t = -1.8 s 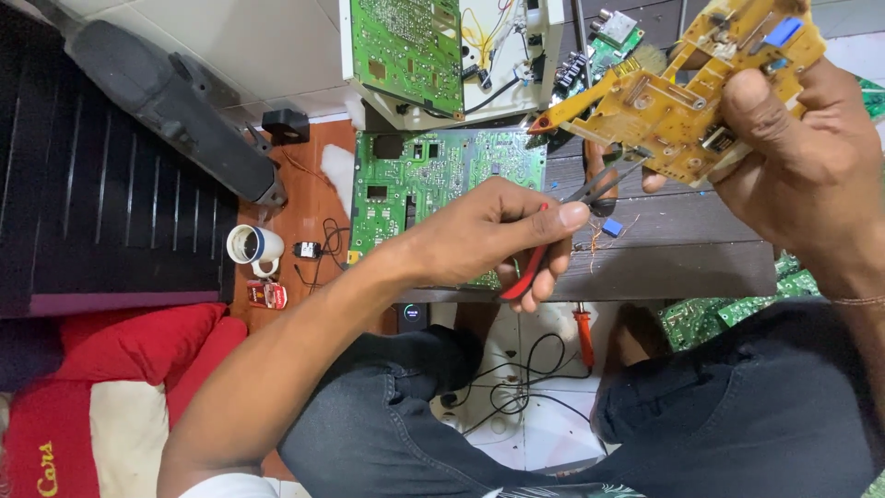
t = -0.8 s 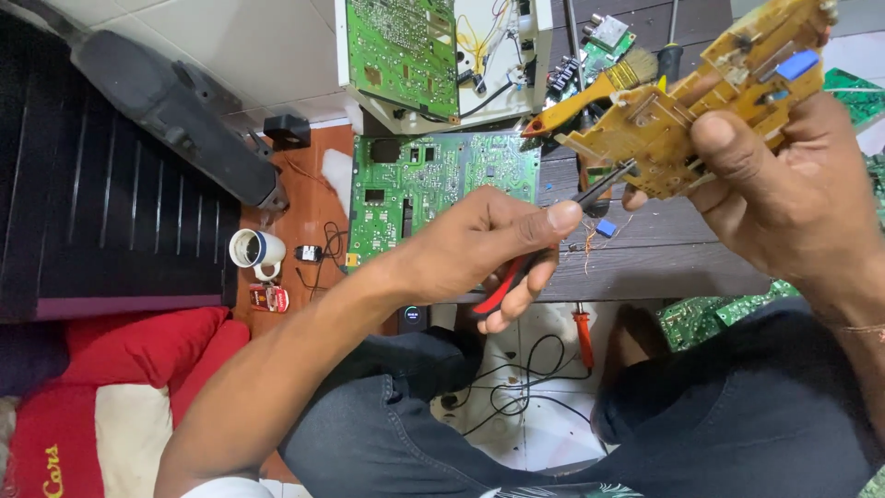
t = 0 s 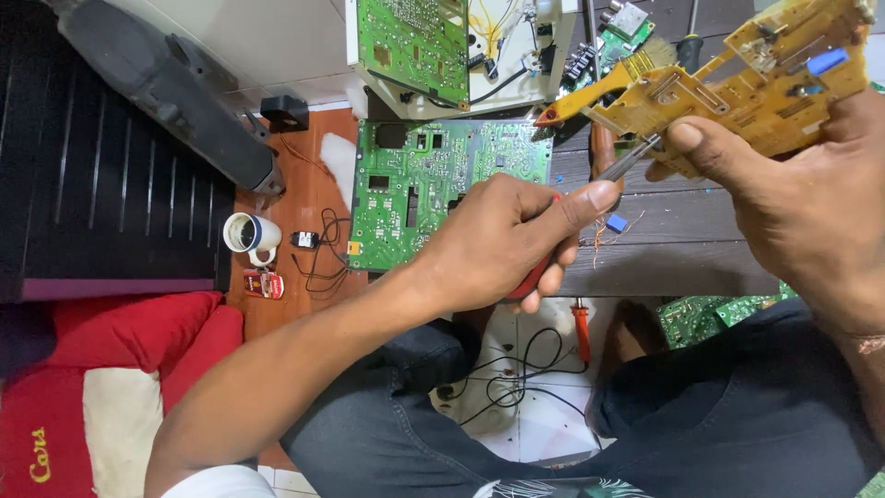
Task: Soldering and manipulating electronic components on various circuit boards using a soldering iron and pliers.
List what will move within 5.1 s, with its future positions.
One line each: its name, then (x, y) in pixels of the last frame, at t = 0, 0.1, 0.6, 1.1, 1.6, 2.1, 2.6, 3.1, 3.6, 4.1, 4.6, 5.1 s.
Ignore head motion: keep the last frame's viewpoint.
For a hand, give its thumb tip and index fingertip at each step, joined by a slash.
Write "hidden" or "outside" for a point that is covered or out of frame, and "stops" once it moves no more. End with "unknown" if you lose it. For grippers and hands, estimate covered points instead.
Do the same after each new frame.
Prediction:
yellow circuit board: (740, 94) (739, 94) (742, 94) (740, 106) (724, 117) (730, 94) (712, 117) (732, 110) (707, 108) (684, 103) (702, 92) (685, 96)
red-handled needle-nose pliers: (584, 202) (583, 202) (579, 202) (577, 198) (573, 199) (565, 200) (554, 214) (578, 213) (566, 209) (561, 207) (566, 200) (561, 198)
left hand: (606, 193)/(564, 270) (606, 193)/(565, 269) (605, 192)/(561, 266) (602, 194)/(561, 267) (601, 186)/(564, 265) (588, 189)/(550, 265) (558, 204)/(541, 262) (604, 202)/(541, 270) (593, 198)/(548, 268) (600, 211)/(531, 274) (593, 211)/(542, 260) (586, 207)/(523, 239)
right hand: (671, 112)/(705, 86) (672, 114)/(730, 71) (674, 123)/(742, 79) (675, 135)/(690, 146) (672, 130)/(694, 116) (677, 111)/(702, 89) (662, 152)/(672, 120) (657, 137)/(674, 114) (650, 134)/(670, 118) (681, 121)/(670, 85) (717, 83)/(679, 70) (703, 97)/(694, 60)

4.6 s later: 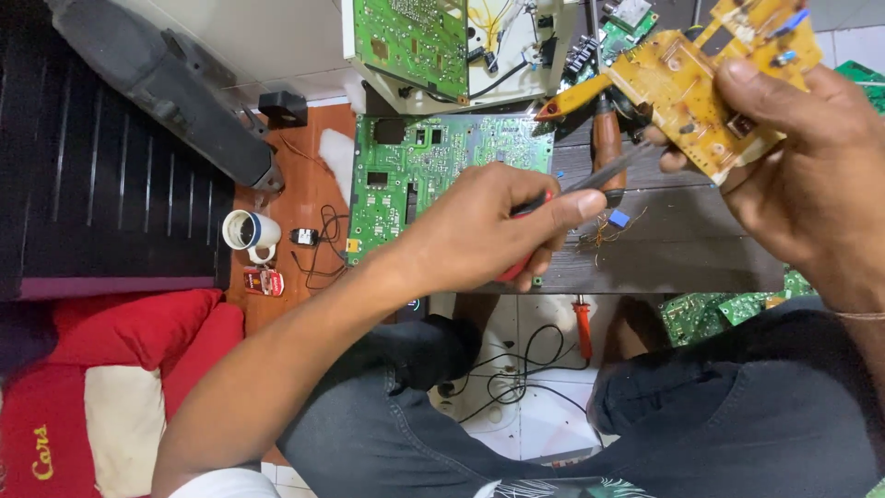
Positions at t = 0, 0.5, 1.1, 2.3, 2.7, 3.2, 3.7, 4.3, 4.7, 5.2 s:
yellow circuit board: (708, 83) (690, 88) (700, 85) (724, 93) (724, 87) (706, 69) (700, 87) (717, 92) (714, 85) (709, 73)
red-handled needle-nose pliers: (567, 195) (562, 193) (564, 199) (594, 202) (589, 197) (580, 185) (572, 195) (579, 200) (581, 197) (579, 185)
left hand: (595, 206)/(542, 257) (588, 203)/(523, 235) (593, 215)/(532, 256) (633, 206)/(569, 262) (628, 199)/(571, 256) (614, 188)/(579, 236) (618, 214)/(577, 243) (619, 220)/(570, 246) (621, 219)/(578, 237) (621, 209)/(597, 229)
right hand: (724, 74)/(684, 61) (709, 88)/(700, 50) (708, 101)/(703, 64) (719, 106)/(740, 86) (728, 102)/(759, 62) (720, 73)/(715, 78) (657, 125)/(659, 105) (656, 119)/(708, 134) (663, 114)/(771, 155) (660, 106)/(758, 132)

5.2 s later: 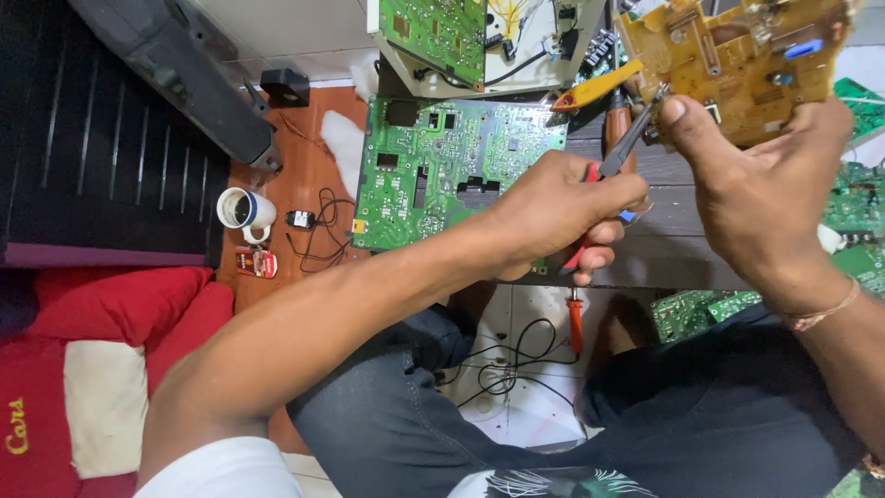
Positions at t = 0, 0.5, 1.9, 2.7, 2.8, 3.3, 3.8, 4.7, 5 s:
yellow circuit board: (730, 72) (696, 66) (671, 128) (693, 105) (700, 106) (727, 102) (735, 100) (679, 122) (677, 125)
red-handled needle-nose pliers: (603, 172) (582, 165) (568, 225) (598, 217) (601, 218) (614, 219) (612, 204) (585, 176) (582, 174)
left hand: (642, 197)/(618, 215) (624, 179)/(598, 214) (610, 255)/(557, 273) (632, 253)/(589, 261) (639, 252)/(588, 259) (661, 258)/(601, 263) (652, 235)/(598, 274) (541, 161)/(546, 182) (563, 148)/(541, 171)
right hand: (680, 102)/(774, 131) (651, 92)/(668, 78) (657, 150)/(635, 126) (697, 111)/(704, 81) (705, 110)/(712, 95) (745, 103)/(750, 96) (786, 71)/(751, 68) (702, 87)/(699, 81) (700, 95)/(693, 80)

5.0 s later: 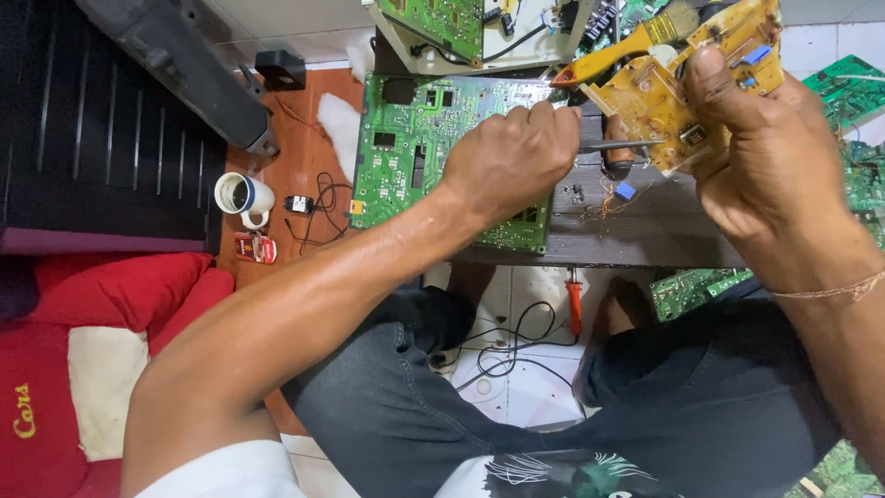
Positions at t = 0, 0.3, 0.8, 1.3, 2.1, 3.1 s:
yellow circuit board: (678, 94) (677, 86) (748, 34) (731, 39) (757, 39) (694, 76)
red-handled needle-nose pliers: (581, 148) (578, 140) (611, 143) (588, 138) (569, 96) (548, 63)
left hand: (562, 121)/(540, 146) (557, 120)/(544, 140) (656, 179)/(610, 207) (630, 161)/(577, 194) (642, 136)/(596, 141) (663, 82)/(639, 57)
right hand: (701, 61)/(694, 47) (705, 53)/(699, 38) outside (773, 25)/outside (731, 52)/(694, 53) (743, 112)/(716, 67)

